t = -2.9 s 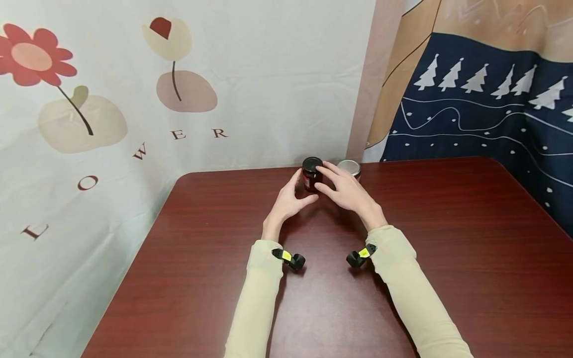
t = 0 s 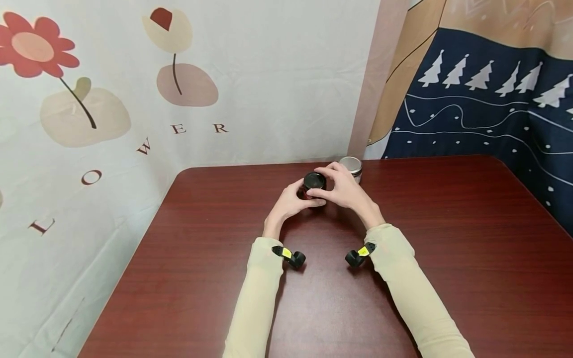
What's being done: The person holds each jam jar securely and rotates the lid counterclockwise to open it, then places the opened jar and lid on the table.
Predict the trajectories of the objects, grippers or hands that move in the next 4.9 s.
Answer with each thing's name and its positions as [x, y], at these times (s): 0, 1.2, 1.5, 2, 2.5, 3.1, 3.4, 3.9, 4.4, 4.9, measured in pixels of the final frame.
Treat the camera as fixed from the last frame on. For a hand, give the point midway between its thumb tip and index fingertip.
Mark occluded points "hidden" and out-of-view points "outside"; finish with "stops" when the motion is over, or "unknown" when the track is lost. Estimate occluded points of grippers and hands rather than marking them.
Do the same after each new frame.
dark red glass jam jar: [312, 192] [316, 190] [317, 190] [319, 191] [318, 193] [322, 195] [321, 197] [326, 203] [328, 208] [327, 209]
black jar lid: [314, 180] [318, 177] [320, 177] [322, 178] [321, 180] [323, 183] [324, 185] [328, 191] [331, 197] [330, 197]
left hand: [313, 192] [316, 190] [316, 191] [319, 194] [318, 196] [321, 200] [322, 202] [324, 209] [326, 216] [326, 216]
right hand: [305, 183] [308, 181] [308, 180] [311, 182] [310, 184] [313, 187] [313, 190] [317, 196] [319, 203] [319, 202]

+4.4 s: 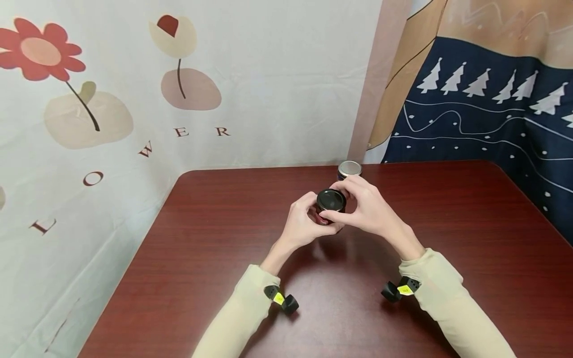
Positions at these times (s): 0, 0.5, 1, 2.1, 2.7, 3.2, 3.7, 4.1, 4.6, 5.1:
dark red glass jam jar: [329, 211] [328, 211] [327, 210] [330, 213] [330, 214] [330, 216] [331, 222] [332, 228] [331, 218] [329, 209]
black jar lid: [331, 200] [331, 200] [334, 198] [337, 201] [335, 202] [335, 203] [335, 207] [336, 212] [335, 202] [334, 196]
left hand: [326, 219] [326, 219] [327, 211] [330, 216] [328, 219] [329, 221] [333, 225] [334, 229] [333, 221] [328, 214]

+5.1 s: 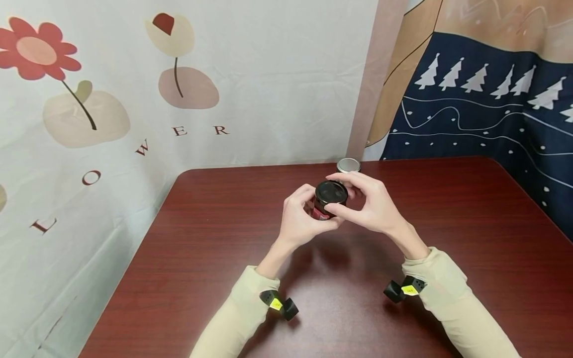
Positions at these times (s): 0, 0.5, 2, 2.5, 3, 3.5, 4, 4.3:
dark red glass jam jar: [327, 206] [326, 205] [330, 216] [329, 224] [329, 222] [328, 208] stops
black jar lid: [331, 193] [331, 192] [335, 200] [334, 207] [332, 205] [331, 192] stops
left hand: [326, 211] [327, 206] [333, 220] [333, 225] [332, 222] [327, 213] stops
right hand: [322, 194] [321, 196] [325, 204] [325, 210] [324, 205] [325, 193] [325, 196] [325, 198]

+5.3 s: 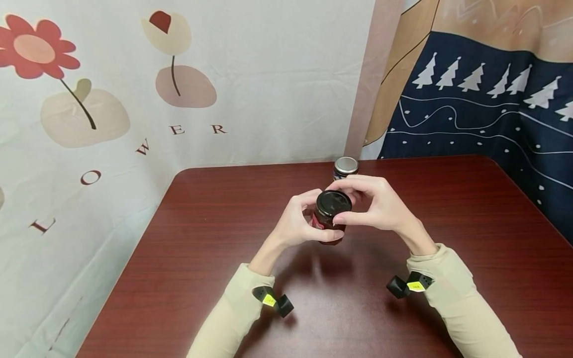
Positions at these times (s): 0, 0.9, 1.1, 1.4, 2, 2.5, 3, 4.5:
dark red glass jam jar: [329, 220] [329, 219] [328, 214] [326, 208] stops
black jar lid: [334, 203] [332, 200] [331, 196] [331, 193] [333, 193] [334, 194] [335, 196] [341, 186]
left hand: [332, 222] [332, 218] [331, 214] [327, 213] [327, 207] [328, 212] stops
right hand: [325, 207] [326, 200] [326, 195] [325, 192] [322, 195] [323, 197] [323, 199] [332, 186]

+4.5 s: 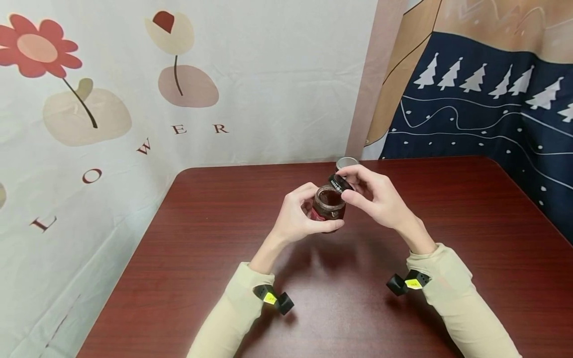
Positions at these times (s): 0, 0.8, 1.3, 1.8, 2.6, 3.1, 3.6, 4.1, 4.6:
dark red glass jam jar: [329, 208] [323, 203] [319, 200] [314, 198] [306, 193] [302, 192] [300, 192] stops
black jar lid: [342, 185] [342, 179] [342, 178] [339, 179] [334, 183] [334, 187] [334, 191] [333, 196] [334, 200]
left hand: [329, 214] [324, 208] [320, 205] [314, 202] [306, 196] [303, 194] [300, 193] [298, 195] [296, 197]
right hand: [333, 185] [336, 181] [336, 180] [333, 183] [327, 187] [327, 190] [325, 194] [323, 198] [324, 202]

